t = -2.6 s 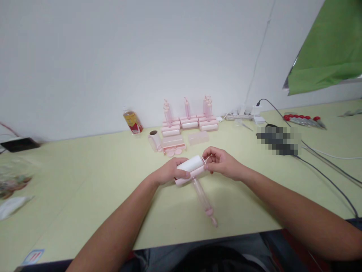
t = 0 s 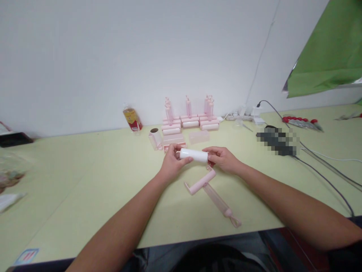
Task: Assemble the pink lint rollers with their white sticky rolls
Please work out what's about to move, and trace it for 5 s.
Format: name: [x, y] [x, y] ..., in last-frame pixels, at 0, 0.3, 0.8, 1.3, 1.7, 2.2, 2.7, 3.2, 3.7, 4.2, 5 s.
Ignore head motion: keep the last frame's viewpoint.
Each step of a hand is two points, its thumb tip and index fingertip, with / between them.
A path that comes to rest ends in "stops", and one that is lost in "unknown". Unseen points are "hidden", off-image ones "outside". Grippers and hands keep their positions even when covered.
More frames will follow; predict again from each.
white sticky roll: [194, 156] [195, 155] [191, 153] [201, 150] [223, 126] [214, 128] stops
pink roller frame: [201, 181] [201, 181] [201, 181] [201, 181] [201, 181] [201, 181] [201, 181] [201, 181] [201, 181] [202, 178] [204, 168]
translucent pink tube handle: [215, 198] [215, 198] [215, 198] [215, 198] [215, 198] [215, 198] [215, 198] [215, 198] [215, 198] [222, 196] [213, 167]
pink bunny-ear handle cap: [231, 216] [231, 216] [231, 216] [231, 216] [231, 216] [231, 216] [231, 216] [231, 216] [231, 216] [233, 206] hidden
round pink roll end cap: [208, 157] [209, 155] [209, 155] [210, 153] [211, 151] [211, 151] [210, 148] [207, 146] stops
round pink roll end cap: [180, 153] [180, 154] [176, 154] hidden hidden hidden hidden hidden hidden hidden [201, 144]
left hand: [193, 159]/[181, 150] [194, 160]/[181, 151] [189, 152]/[176, 151] [194, 146]/[188, 153] [207, 160]/[199, 157] [211, 149]/[204, 146] [206, 147]/[202, 141] [201, 150]/[199, 146] [202, 145]/[201, 140] [209, 146]/[207, 144] [207, 157]/[205, 168]
right hand: [207, 158]/[202, 153] [208, 156]/[203, 151] [209, 156]/[210, 156] [207, 154]/[206, 143] [222, 125]/[225, 122] [213, 127]/[214, 124] [213, 144]/[212, 139] [206, 147]/[205, 144] [206, 152]/[208, 156] [210, 186]/[217, 184] [214, 173]/[218, 167]

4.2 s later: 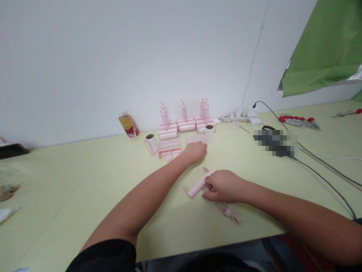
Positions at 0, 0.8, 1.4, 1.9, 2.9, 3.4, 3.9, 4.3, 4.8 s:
pink roller frame: [199, 185] [200, 176] [198, 182] [181, 159] [201, 149] [198, 147] stops
translucent pink tube handle: [219, 203] [210, 174] [208, 181] [203, 160] [197, 163] [193, 160] [191, 160] [190, 161] [192, 169]
pink bunny-ear handle cap: [231, 215] hidden hidden hidden hidden hidden hidden hidden [206, 169]
left hand: [205, 152]/[203, 149] [201, 166]/[200, 177] [203, 182]/[207, 179] [186, 154]/[184, 157] [202, 145]/[200, 145] [195, 139]/[196, 133] unknown
right hand: [206, 196]/[214, 192] [209, 183]/[213, 176] [205, 191]/[207, 189] [204, 167]/[207, 165] [199, 167]/[198, 163] [195, 163]/[198, 161] [191, 164]/[194, 160] [190, 165]/[192, 161] [201, 176]/[202, 174]

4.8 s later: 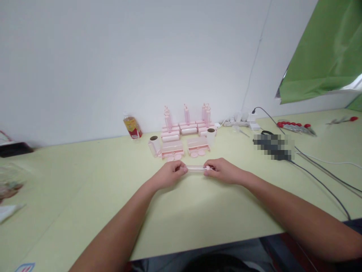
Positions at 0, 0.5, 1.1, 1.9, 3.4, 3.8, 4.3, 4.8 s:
translucent pink tube handle: [195, 169] [203, 173] [192, 176] [186, 176] [179, 179] [178, 178] [179, 178] [181, 183]
pink bunny-ear handle cap: [208, 168] [212, 166] [216, 158] [216, 144] [208, 147] stops
left hand: [188, 169]/[186, 173] [206, 175]/[201, 173] [202, 170]/[195, 179] [192, 167]/[191, 168] [193, 177]/[190, 179] [193, 177]/[190, 180] [193, 177]/[190, 181] [197, 183]/[192, 174]
right hand: [204, 174]/[205, 173] [201, 165]/[207, 174] [214, 151]/[213, 157] [215, 141]/[218, 137] [188, 158]/[176, 159] [188, 158]/[174, 160] [187, 159]/[175, 161] [187, 155]/[174, 162]

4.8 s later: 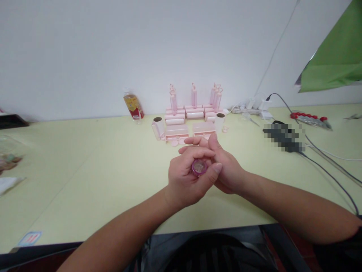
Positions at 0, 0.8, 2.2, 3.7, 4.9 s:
translucent pink tube handle: [199, 167] [198, 165] [197, 161] [196, 155] hidden
left hand: [219, 168]/[214, 157] [223, 174]/[224, 164] [222, 171]/[221, 163] [223, 162]/[223, 145] unknown
right hand: [207, 135]/[187, 143] [199, 164]/[185, 153] [198, 166]/[186, 153] [216, 136]/[197, 131] unknown

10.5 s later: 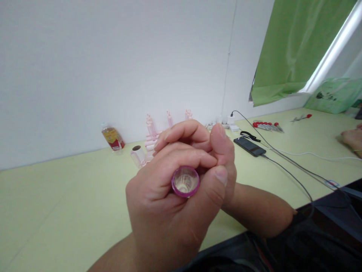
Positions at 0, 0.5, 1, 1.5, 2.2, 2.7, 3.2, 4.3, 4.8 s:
translucent pink tube handle: [186, 181] [184, 182] [180, 178] stops
left hand: [211, 166]/[218, 172] [214, 164]/[219, 174] [208, 163]/[216, 167] [212, 165]/[216, 167] [213, 166]/[214, 169] [206, 167]/[211, 170] [203, 166]/[214, 169] [206, 166]/[211, 173] [207, 171]/[212, 173]
right hand: [213, 124]/[173, 143] [208, 122]/[168, 145] [232, 118]/[165, 146] [241, 119]/[166, 145] [219, 126]/[168, 140] [223, 126]/[170, 141] [219, 122]/[170, 138] [236, 132]/[175, 140] [223, 132]/[173, 139]

